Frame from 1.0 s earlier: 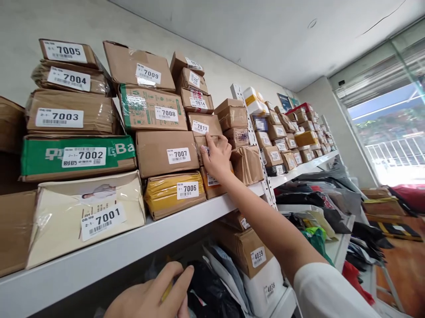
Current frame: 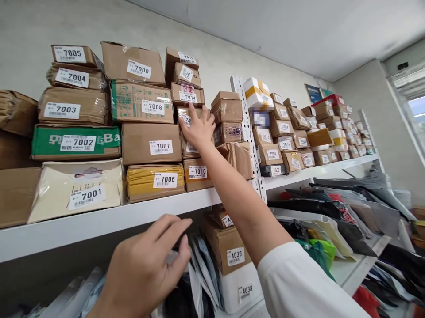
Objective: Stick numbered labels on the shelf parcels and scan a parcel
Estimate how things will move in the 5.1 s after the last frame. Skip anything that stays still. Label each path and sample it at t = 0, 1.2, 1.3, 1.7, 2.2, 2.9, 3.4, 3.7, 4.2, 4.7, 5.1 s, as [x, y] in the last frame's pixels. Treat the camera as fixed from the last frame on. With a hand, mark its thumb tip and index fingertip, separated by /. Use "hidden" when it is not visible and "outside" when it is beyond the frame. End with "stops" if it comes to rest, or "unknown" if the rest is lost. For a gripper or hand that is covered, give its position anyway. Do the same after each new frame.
white label backing strip: hidden [294, 310] [291, 313] [292, 285] [268, 264] [256, 271] [266, 256] [257, 244] [235, 228] [230, 227] [240, 216]
number label 7017: hidden [265, 238] [263, 234] [254, 209] [245, 192] [245, 163] stops
number label 7018: hidden [256, 260] [253, 256] [250, 224] [240, 207] [237, 199] [234, 180] [233, 167] [232, 129] stops
number label 7019: hidden [261, 286] [256, 282] [257, 245] [245, 222] [245, 219] [240, 197] [239, 186] [230, 164] [227, 153] [229, 147]
number label 7020: hidden hidden hidden hidden hidden [261, 235] [253, 213] [248, 198] [234, 178] [237, 167] [240, 161]
left hand: [185, 236]/[192, 223] [274, 242]/[266, 236] [270, 235]/[265, 236] [258, 207]/[251, 215] [248, 187]/[242, 201] [244, 200]/[231, 218] [244, 178]/[244, 178] [248, 165]/[243, 177] [236, 162]/[229, 171] [228, 157]/[228, 167] [237, 147]/[233, 146]
right hand: [181, 118]/[191, 104] [281, 243]/[273, 228] [276, 240]/[270, 229] [265, 206]/[262, 207] [256, 188]/[255, 189] [249, 164]/[258, 161] [256, 182]/[251, 171] [251, 171]/[250, 166] [239, 125]/[240, 125] [241, 127]/[241, 122] [236, 146]/[236, 141]

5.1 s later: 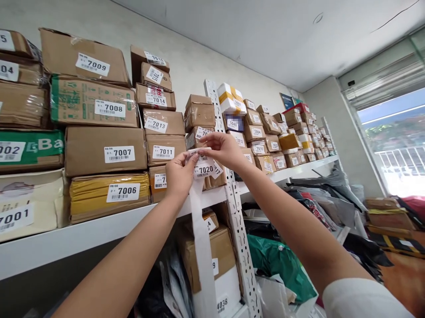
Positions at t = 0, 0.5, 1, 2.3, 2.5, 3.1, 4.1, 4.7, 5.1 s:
white label backing strip: [201, 230] [193, 220] [182, 219] [183, 191] [183, 187] [229, 280] hidden outside outside
number label 7019: [198, 153] [205, 113] [203, 114] [207, 114] stops
number label 7020: [205, 169] [203, 151] [198, 146] [223, 79] [225, 52] [290, 237] [300, 267] [291, 257] [298, 280]
flat cardboard box with blue-and-white shipping label: [199, 100] [199, 100] [199, 100] [197, 91] [196, 89] [224, 185] [253, 235] [265, 260] [264, 261]
left hand: [200, 154]/[199, 152] [195, 149]/[184, 163] [187, 149]/[186, 158] unknown
right hand: [197, 154]/[200, 147] [209, 112]/[207, 109] [207, 115]/[205, 116] [218, 96]/[227, 84] [214, 79]/[214, 66] [300, 239]/[307, 230] [300, 270]/[308, 264] [298, 275]/[293, 254] [304, 281]/[299, 275]

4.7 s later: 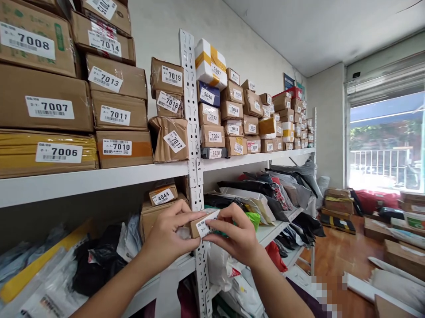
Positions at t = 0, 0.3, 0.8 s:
white label backing strip: [167, 296] [175, 269] [111, 289]
number label 7020: [208, 224] [202, 241] hidden
flat cardboard box with blue-and-white shipping label: [203, 226] [193, 228] [164, 215]
left hand: [197, 231]/[209, 213] [191, 251]/[209, 226] [135, 242]/[150, 235]
right hand: [210, 238]/[208, 222] [208, 242]/[204, 238] [167, 250]/[157, 254]

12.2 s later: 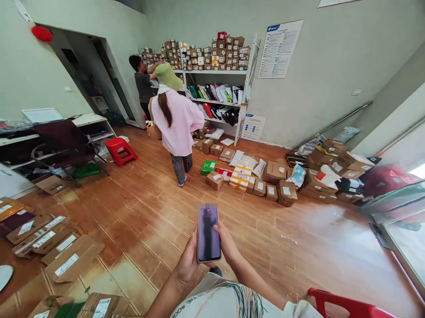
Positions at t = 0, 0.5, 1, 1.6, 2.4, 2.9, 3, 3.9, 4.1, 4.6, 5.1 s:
smartphone: [209, 232] [195, 181] [172, 158] [171, 149] [174, 150] [174, 150] [174, 149] [172, 150] [168, 151] [167, 149] [162, 148]
left hand: [198, 231]/[205, 223] [186, 180]/[191, 178] [166, 157]/[174, 159] unknown
right hand: [214, 226]/[209, 223] [195, 181]/[194, 178] [167, 158]/[173, 154] [177, 145]/[180, 144] [176, 147]/[175, 147] [173, 152]/[175, 148] [173, 151]/[175, 147] [172, 151]/[173, 147] [169, 152]/[170, 148] [167, 151]/[168, 147] [164, 147]/[162, 145]

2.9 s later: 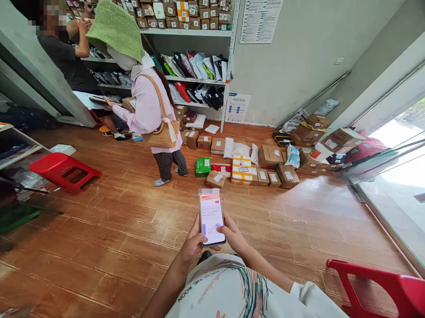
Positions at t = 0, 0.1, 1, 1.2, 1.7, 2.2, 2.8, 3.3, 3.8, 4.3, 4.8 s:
smartphone: [212, 218] [212, 218] [207, 219] [201, 225] [194, 219] [179, 215] [171, 202] [174, 198] [174, 200] [173, 202] [174, 205]
left hand: [208, 241]/[203, 208] [206, 240]/[202, 208] [201, 243]/[199, 210] [197, 250]/[195, 214] [190, 244]/[187, 211] [181, 236]/[167, 212] [179, 218]/[160, 201] [183, 209]/[163, 198] [184, 218]/[163, 200] [183, 220]/[162, 203] [184, 222]/[163, 204]
right hand: [219, 230]/[213, 214] [218, 230]/[213, 213] [215, 230]/[208, 213] [209, 235]/[202, 218] [201, 229]/[195, 213] [187, 217]/[177, 209] [178, 206]/[170, 199] [178, 194]/[172, 195] [180, 183]/[171, 182] [189, 196]/[175, 189] [192, 203]/[178, 197]

